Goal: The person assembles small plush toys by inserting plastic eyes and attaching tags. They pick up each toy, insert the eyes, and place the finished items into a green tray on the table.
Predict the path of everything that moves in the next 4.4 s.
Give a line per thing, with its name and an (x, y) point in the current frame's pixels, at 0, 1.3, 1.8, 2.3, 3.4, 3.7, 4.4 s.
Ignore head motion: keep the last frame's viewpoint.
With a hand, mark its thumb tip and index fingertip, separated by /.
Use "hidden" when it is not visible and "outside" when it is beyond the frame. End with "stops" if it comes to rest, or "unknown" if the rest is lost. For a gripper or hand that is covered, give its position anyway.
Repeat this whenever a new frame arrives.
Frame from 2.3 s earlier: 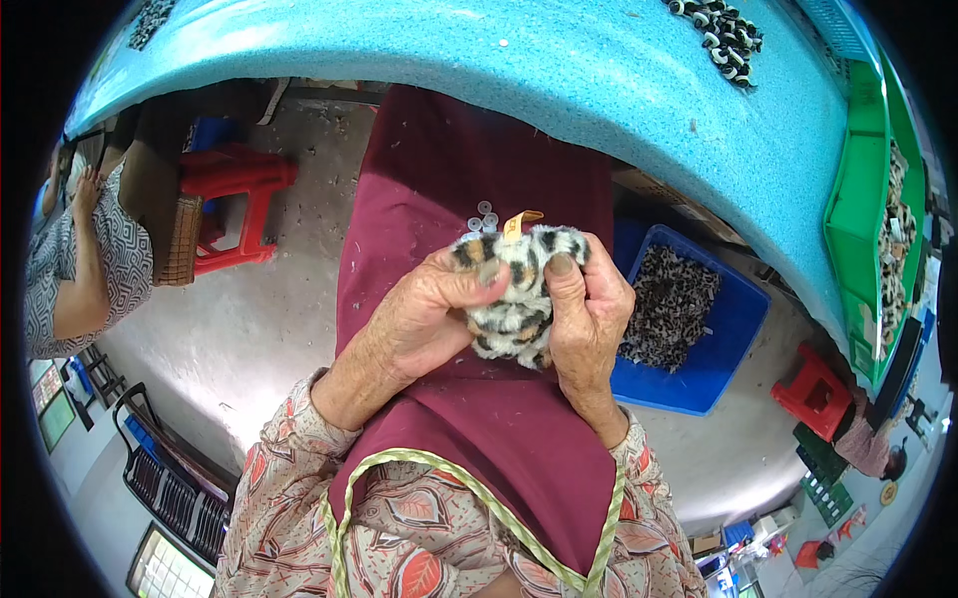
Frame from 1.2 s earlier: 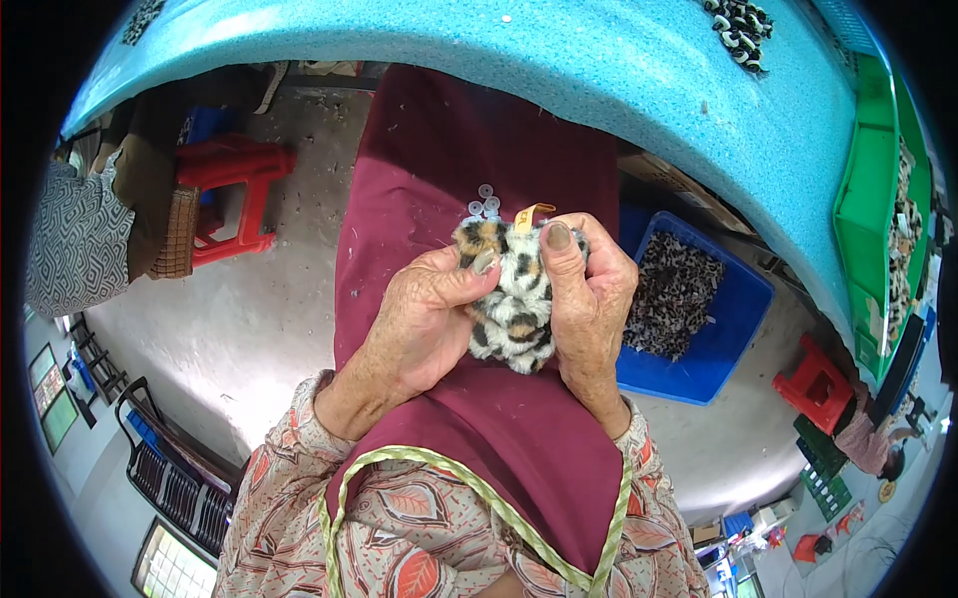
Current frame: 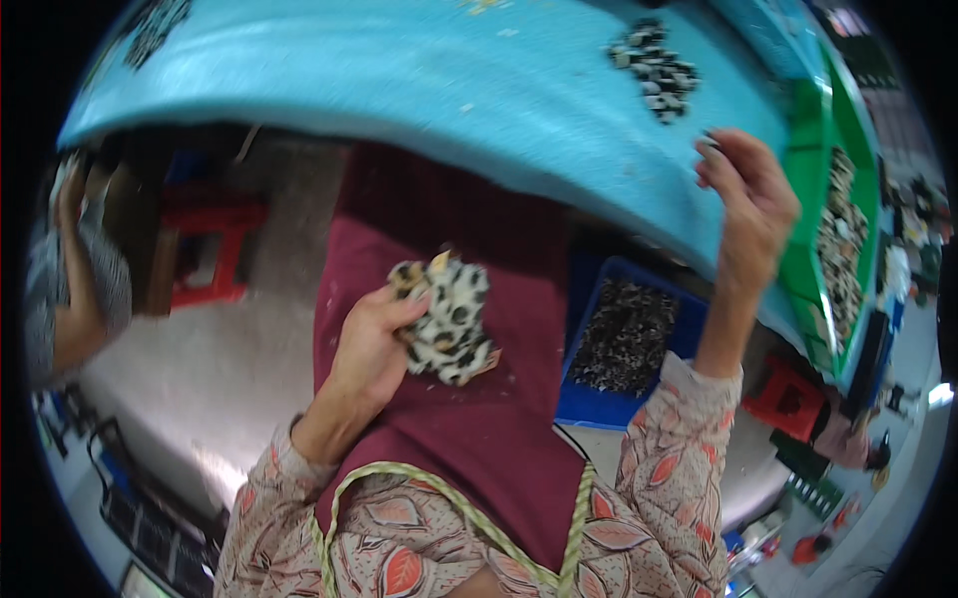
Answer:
leopard-print plush toy with tags: (445, 317) (448, 339) (441, 357) (449, 419) (432, 413) stops
black plastic toy eye: (707, 142) (471, 343) hidden hidden hidden hidden hidden
left hand: (422, 293)/(440, 281) (445, 355)/(454, 325) (445, 372)/(444, 346) (420, 408)/(440, 398) (415, 412)/(423, 409) stops
right hand: (706, 149)/(710, 136) (476, 341)/(480, 332) (465, 363)/(460, 355) (450, 401)/(449, 392) (457, 299)/(458, 293) (459, 294)/(459, 286) (449, 279)/(449, 268)

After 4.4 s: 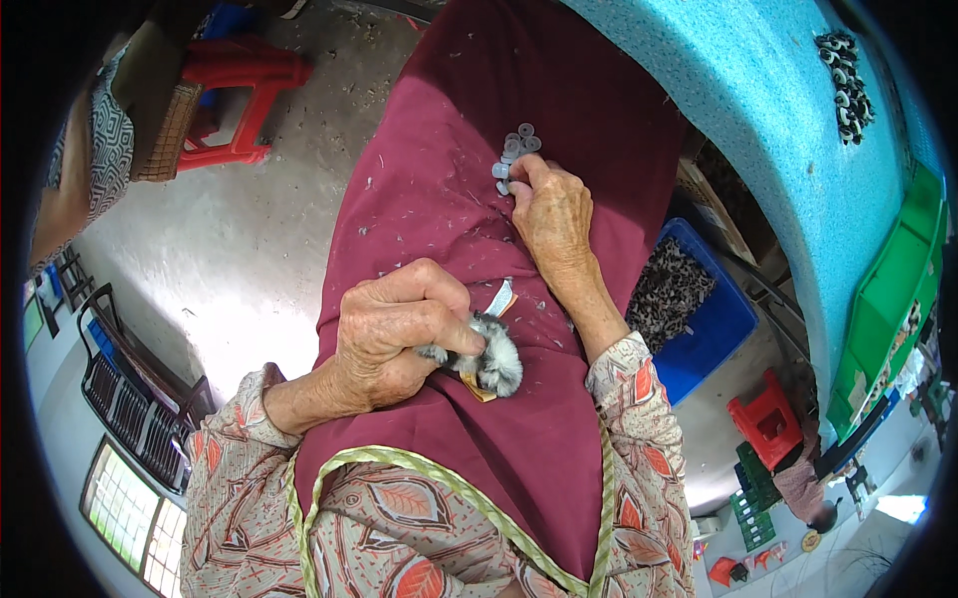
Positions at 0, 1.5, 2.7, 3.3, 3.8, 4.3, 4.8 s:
leopard-print plush toy with tags: (484, 353) (473, 344) (483, 320) (478, 322) (474, 326) (479, 307) (482, 305)
translucent white plastic washer: (504, 185) (467, 302) hidden hidden hidden hidden hidden
left hand: (450, 342)/(477, 343) (437, 324)/(465, 327) (484, 335)/(487, 299) (484, 335)/(478, 296) (487, 347)/(465, 299) (489, 314)/(486, 276) (489, 328)/(504, 286)
right hand: (520, 184)/(523, 171) (484, 305)/(470, 294) (494, 315)/(515, 298) (474, 348)/(508, 309) (466, 352)/(501, 316) (507, 296)/(511, 277) (512, 262)/(520, 242)

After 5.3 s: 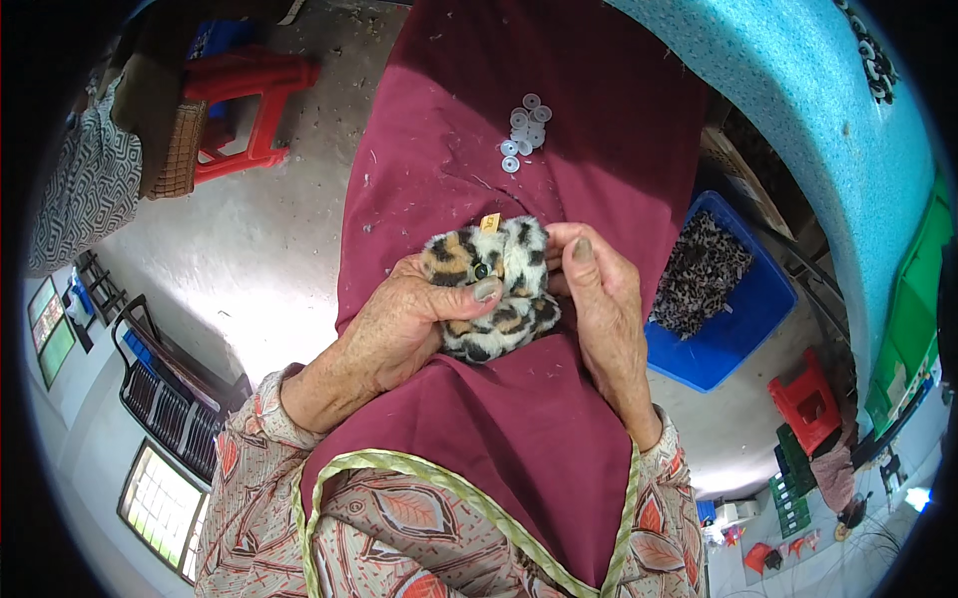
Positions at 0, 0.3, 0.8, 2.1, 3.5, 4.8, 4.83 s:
leopard-print plush toy with tags: (491, 289) (493, 294) (498, 294) (494, 274) (493, 259) (510, 286) (510, 289)
black plastic toy eye: (481, 271) (483, 288) (486, 281) hidden (483, 245) hidden hidden
black plastic toy eye: hidden hidden hidden (853, 76) (535, 279) hidden hidden
left hand: (500, 289)/(514, 252) (505, 308)/(515, 261) (508, 301)/(521, 253) (484, 261)/(506, 227) (506, 256)/(518, 230) (527, 321)/(529, 278) (526, 323)/(528, 278)
right hand: (566, 235)/(535, 242) (550, 249)/(546, 270) (560, 245)/(546, 267) (835, 74)/(860, 96) (541, 291)/(539, 266) (544, 277)/(522, 245) (543, 277)/(525, 249)

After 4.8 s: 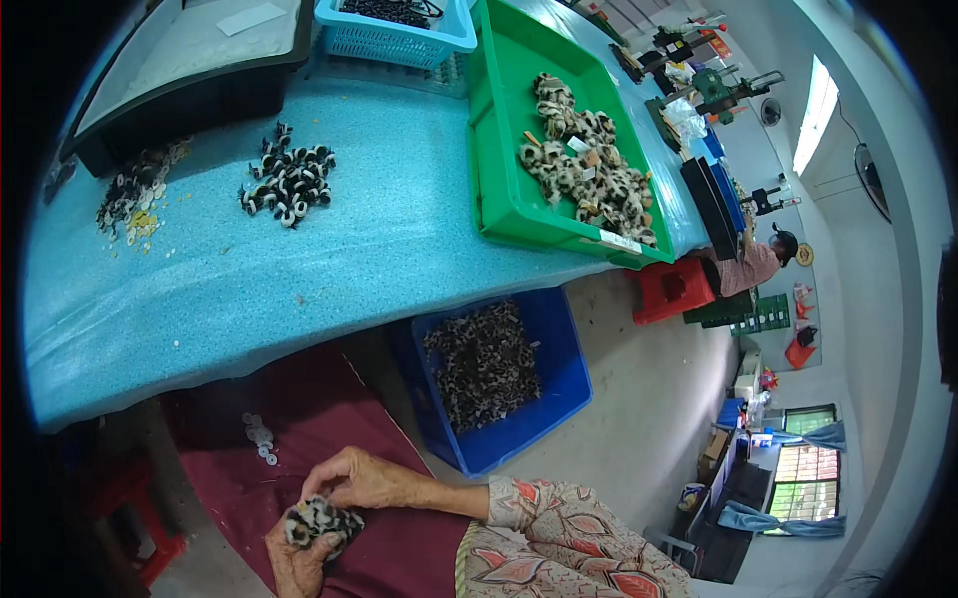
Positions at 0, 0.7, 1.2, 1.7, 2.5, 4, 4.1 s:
leopard-print plush toy with tags: (322, 525) (325, 564) (326, 571) (335, 582) (330, 575) (316, 569) (315, 568)
left hand: (341, 533)/(327, 512) (328, 560)/(302, 544) (344, 589)/(325, 579) (344, 583)/(322, 564) (337, 573)/(329, 562) (316, 560)/(290, 540) (316, 561)/(291, 540)
right hand: (331, 505)/(308, 501) (327, 537)/(324, 532) (349, 557)/(355, 570) (344, 567)/(352, 560) (283, 453)/(281, 441) (309, 543)/(300, 533) (309, 543)/(302, 531)

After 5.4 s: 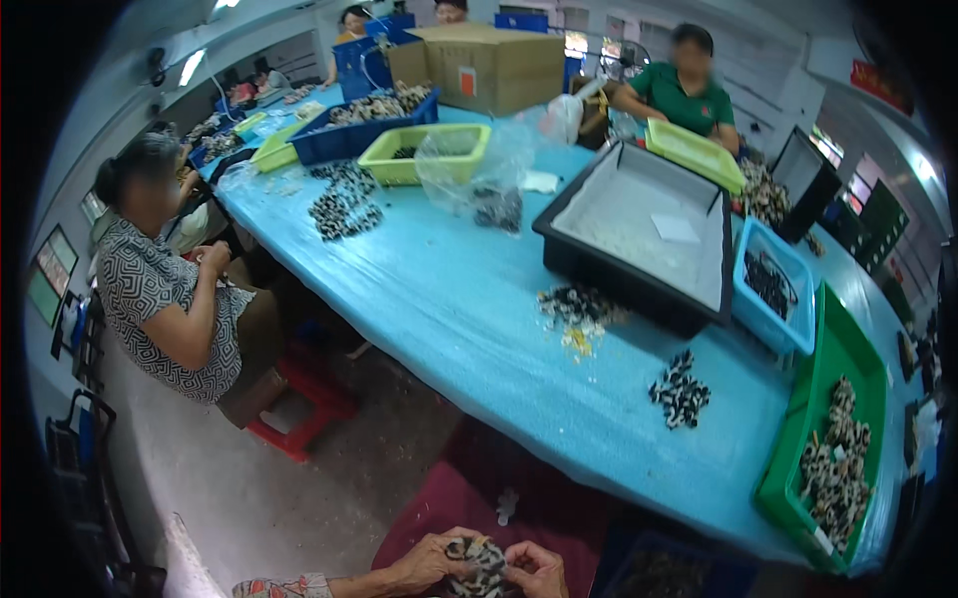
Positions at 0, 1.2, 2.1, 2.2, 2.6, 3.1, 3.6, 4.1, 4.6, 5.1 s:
leopard-print plush toy with tags: (477, 568) outside (479, 581) (482, 581) (487, 577) (483, 582) (489, 584) (490, 588) (491, 585) (468, 571)
black plastic toy eye: hidden hidden (501, 583) (503, 583) (504, 581) (498, 591) (510, 587) (518, 589) (519, 589) (482, 580)
left hand: (479, 566)/(488, 544) outside/(488, 596) (473, 547)/(490, 558) (470, 546)/(497, 559) (469, 562)/(491, 557) (476, 586)/(490, 571) outside/(496, 579) (481, 570)/(495, 575) (484, 570)/(493, 575) (466, 557)/(475, 560)
right hand: (502, 565)/(504, 561) (499, 585)/(502, 572) (492, 561)/(490, 552) (492, 559)/(494, 557) (499, 556)/(504, 552) (501, 580)/(507, 553) (513, 571)/(522, 546) (501, 557)/(495, 555) (502, 556)/(499, 547) (710, 443)/(712, 433)

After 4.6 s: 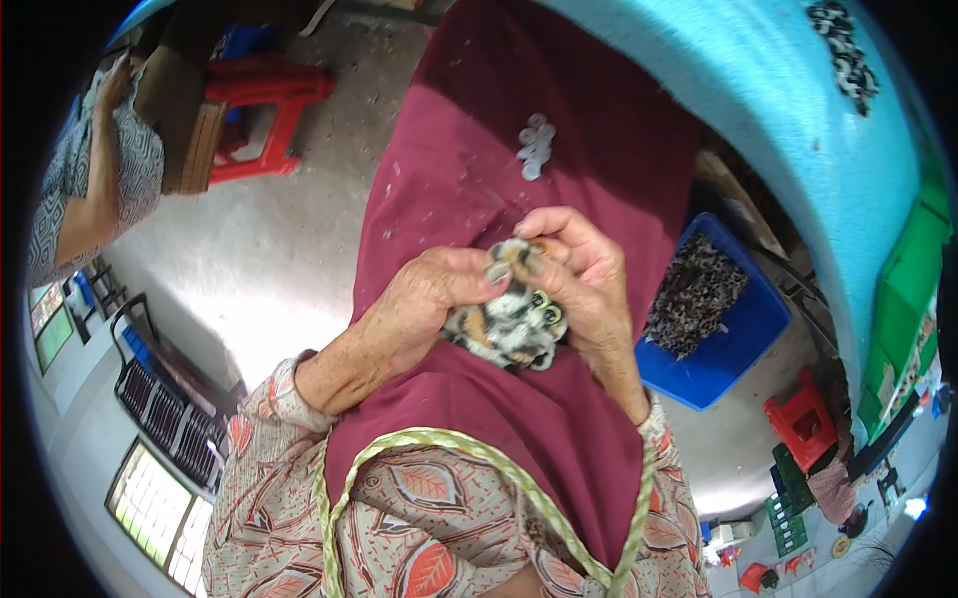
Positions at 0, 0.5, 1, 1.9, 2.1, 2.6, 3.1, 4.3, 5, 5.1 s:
leopard-print plush toy with tags: (509, 309) (471, 284) (469, 284) (479, 278) (478, 278) (497, 295) (510, 307) (461, 353) (456, 347) (456, 346)
black plastic toy eye: (552, 315) (494, 296) hidden hidden hidden hidden hidden hidden hidden hidden
small black and white plastic toy part: hidden hidden (853, 103) (502, 293) (501, 290) hidden hidden hidden hidden hidden
left hand: (496, 280)/(512, 283) (463, 261)/(480, 260) (463, 252)/(489, 249) (482, 246)/(502, 254) (485, 249)/(502, 254) (496, 326)/(490, 285) (497, 332)/(501, 295) (432, 365)/(439, 359) (426, 370)/(429, 364) (427, 367)/(439, 351)
right hand: (521, 256)/(517, 234) (862, 158)/(866, 145) (855, 114)/(862, 99) (509, 304)/(506, 278) (507, 301)/(505, 278) (515, 306)/(512, 293) (536, 317)/(526, 318) (487, 372)/(469, 356) (498, 365)/(475, 350) (496, 372)/(479, 361)

